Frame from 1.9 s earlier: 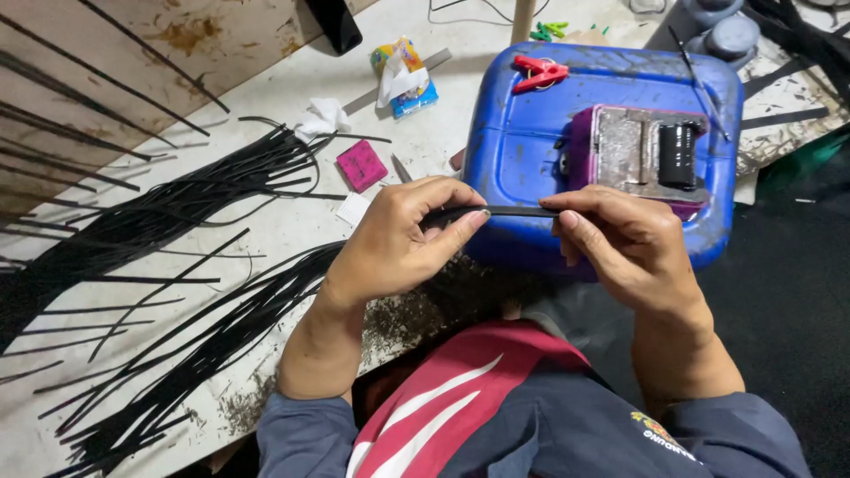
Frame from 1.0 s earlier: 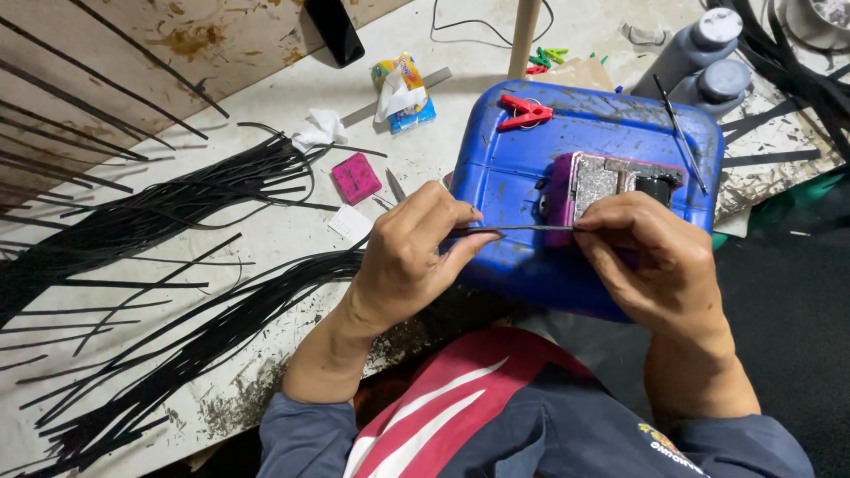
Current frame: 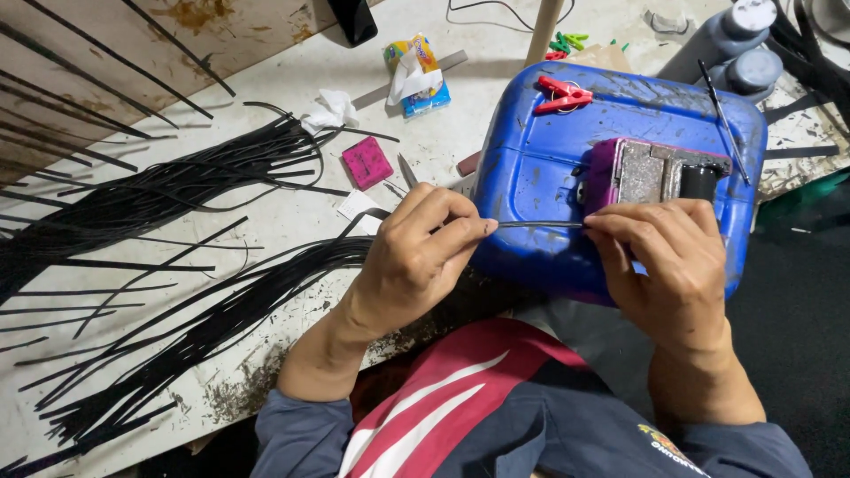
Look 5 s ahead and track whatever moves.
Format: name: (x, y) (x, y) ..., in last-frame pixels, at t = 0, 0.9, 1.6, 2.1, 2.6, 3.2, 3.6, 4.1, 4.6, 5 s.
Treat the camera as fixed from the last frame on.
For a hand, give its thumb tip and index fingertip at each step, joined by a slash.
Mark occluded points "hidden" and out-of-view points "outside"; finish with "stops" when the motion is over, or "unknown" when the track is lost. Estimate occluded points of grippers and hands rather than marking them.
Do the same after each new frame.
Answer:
thin black strap: (538, 224) (527, 238) (511, 251) (514, 241) (530, 234) (524, 246) (520, 257) stops
left hand: (484, 219)/(488, 224) (470, 230)/(467, 238) (492, 260)/(499, 238) (472, 249)/(478, 237) (488, 242)/(495, 234) (498, 251)/(502, 243) (488, 251)/(483, 248) (504, 255)/(489, 265) (489, 253)/(470, 261) (503, 260)/(495, 264)
right hand: (595, 223)/(592, 225) (602, 241)/(593, 236) (536, 254)/(534, 242) (560, 248)/(566, 251) (581, 246)/(580, 241) (554, 268)/(557, 241) (557, 266)/(558, 264) (544, 272)/(550, 261) (569, 268)/(569, 260) (550, 262)/(547, 261)

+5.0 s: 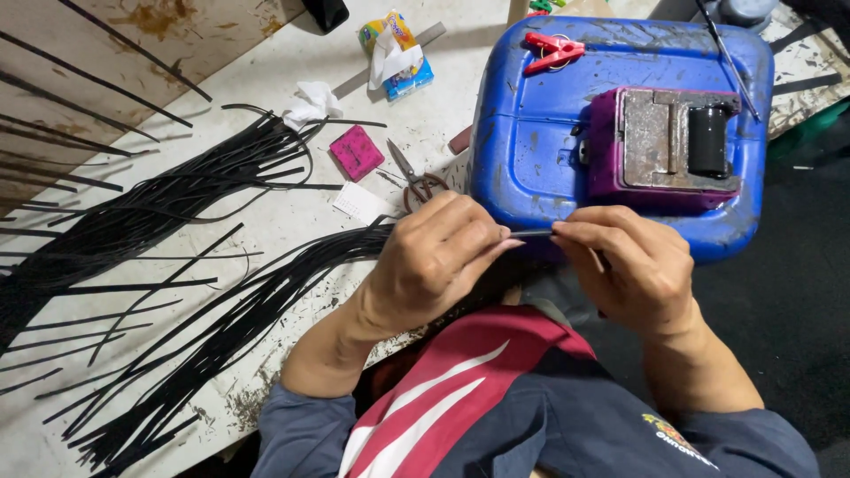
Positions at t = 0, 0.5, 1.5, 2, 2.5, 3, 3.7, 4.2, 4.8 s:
thin black strap: (531, 234) (532, 229) (531, 230) (528, 234) (515, 228) (517, 227) (524, 219) (517, 219) (501, 221)
left hand: (512, 234)/(504, 240) (493, 228)/(488, 238) (496, 231)/(488, 245) (503, 241)/(507, 215) (484, 235)/(491, 223) (483, 229)/(486, 227) (476, 206)/(458, 229) (471, 207)/(457, 226) (446, 233)/(448, 227)
right hand: (560, 230)/(557, 230) (573, 226)/(573, 226) (570, 224)/(568, 225) (574, 241)/(554, 226) (549, 233)/(544, 226) (550, 233)/(543, 224) (583, 239)/(581, 233) (566, 236)/(564, 238) (561, 220)/(559, 226)

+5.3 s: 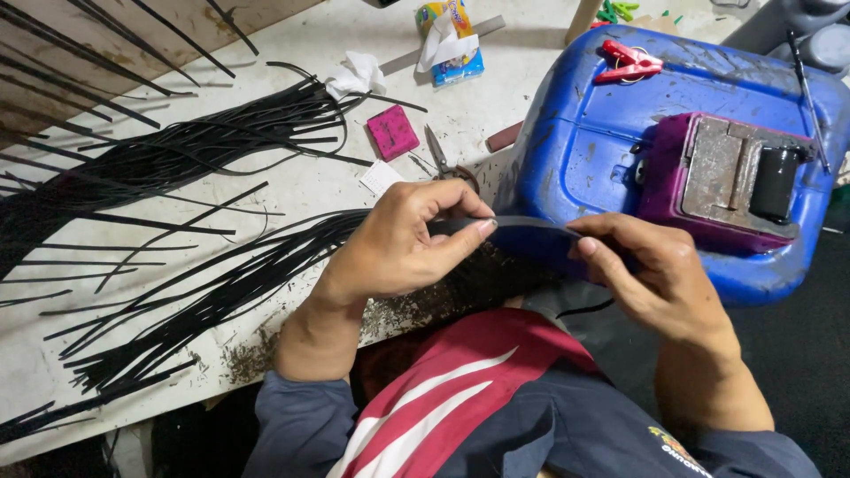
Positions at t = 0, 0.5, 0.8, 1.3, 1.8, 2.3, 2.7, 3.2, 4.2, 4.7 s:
thin black strap: (534, 223) (491, 240) (490, 242) (484, 246) (474, 241) (462, 244) (459, 249) (454, 249) (415, 158) (462, 210)
left hand: (491, 227)/(490, 225) (457, 247)/(462, 239) (456, 251)/(455, 251) (464, 250)/(455, 257) (442, 248)/(429, 267) (424, 258)/(418, 262) (444, 252)/(440, 266) (445, 253)/(440, 259) (435, 239)/(397, 231) (429, 236)/(437, 219)
right hand: (584, 247)/(569, 230) (511, 238)/(515, 229) (509, 243)/(519, 237) (498, 243)/(505, 239) (503, 241)/(507, 231) (498, 240)/(496, 228) (469, 248)/(464, 237) (458, 252)/(452, 243) (482, 226)/(478, 212) (477, 213)/(481, 171)

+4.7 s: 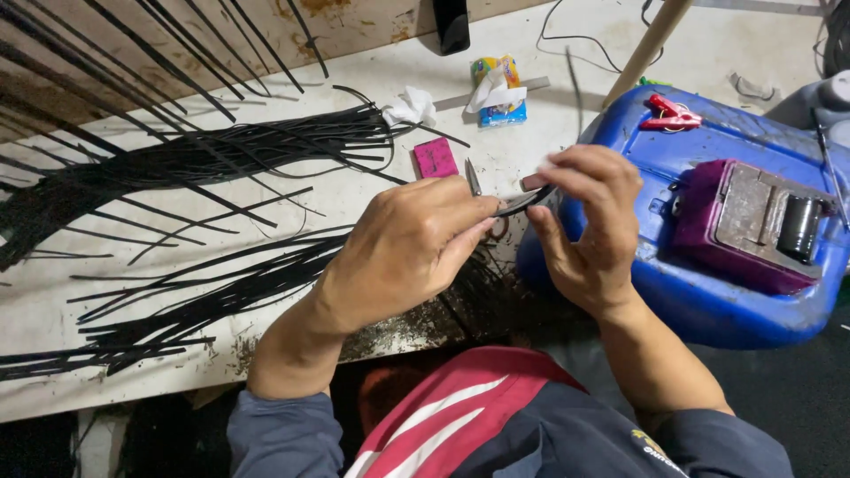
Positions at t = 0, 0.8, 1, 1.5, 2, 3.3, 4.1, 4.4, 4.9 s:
thin black strap: (523, 203) (455, 200) (435, 161) (511, 50) (685, 200) (741, 209) (784, 231) (786, 235) (784, 238)
left hand: (491, 223)/(501, 207) (411, 207)/(411, 197) (376, 171)/(373, 162) (405, 1)/outside (650, 182)/(657, 174) (719, 202)/(717, 198) (770, 230)/(754, 228) (760, 228)/(747, 226) (757, 229)/(747, 228)
right hand: (537, 207)/(543, 174) (541, 195)/(539, 192) (571, 176)/(562, 171) (635, 182)/(635, 172) (732, 224)/(725, 218) (799, 232)/(765, 222) (828, 255)/(792, 242) (841, 266)/(821, 253) (847, 272)/(829, 258)

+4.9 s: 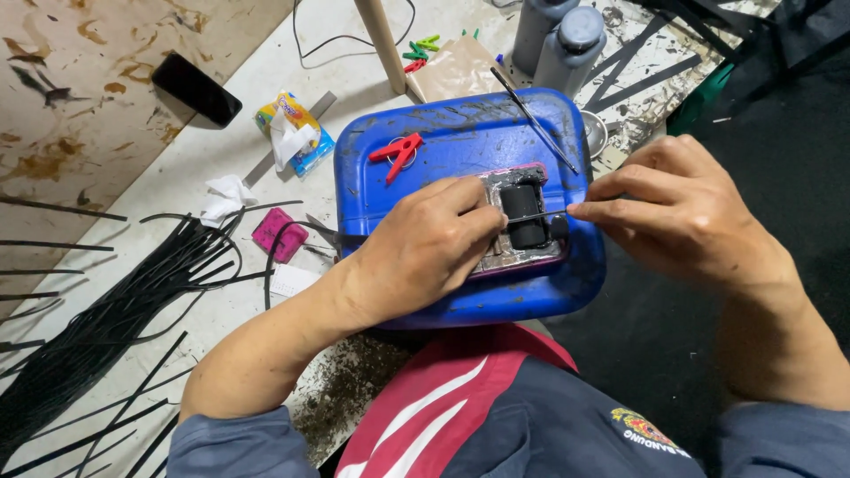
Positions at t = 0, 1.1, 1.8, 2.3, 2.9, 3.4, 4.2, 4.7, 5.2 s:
left hand: (494, 228)/(486, 232) (502, 229)/(499, 228) (504, 231)/(505, 227) (505, 229)/(511, 225) stops
right hand: (591, 215)/(572, 210) (582, 224)/(565, 214) (550, 223)/(533, 213) (559, 223)/(534, 212) (583, 222)/(562, 212) (575, 231)/(551, 220) (566, 227)/(558, 213) (571, 228)/(558, 214) (578, 226)/(556, 211)

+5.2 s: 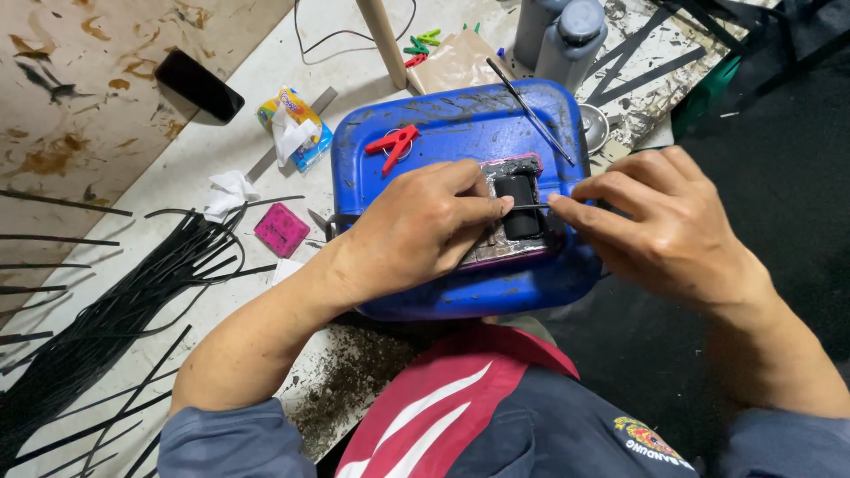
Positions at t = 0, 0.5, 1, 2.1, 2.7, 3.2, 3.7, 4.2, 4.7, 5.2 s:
thin black strap: (530, 206) (532, 207) (534, 207) (527, 206) (517, 210) stops
right hand: (574, 216)/(552, 201) (571, 214)/(559, 204) (574, 219)/(563, 204) (564, 214)/(550, 202) (550, 219)/(525, 205) (553, 212)/(525, 202) (554, 215)/(523, 202) (555, 221)/(521, 204) (552, 220)/(523, 207) (548, 224)/(523, 208)

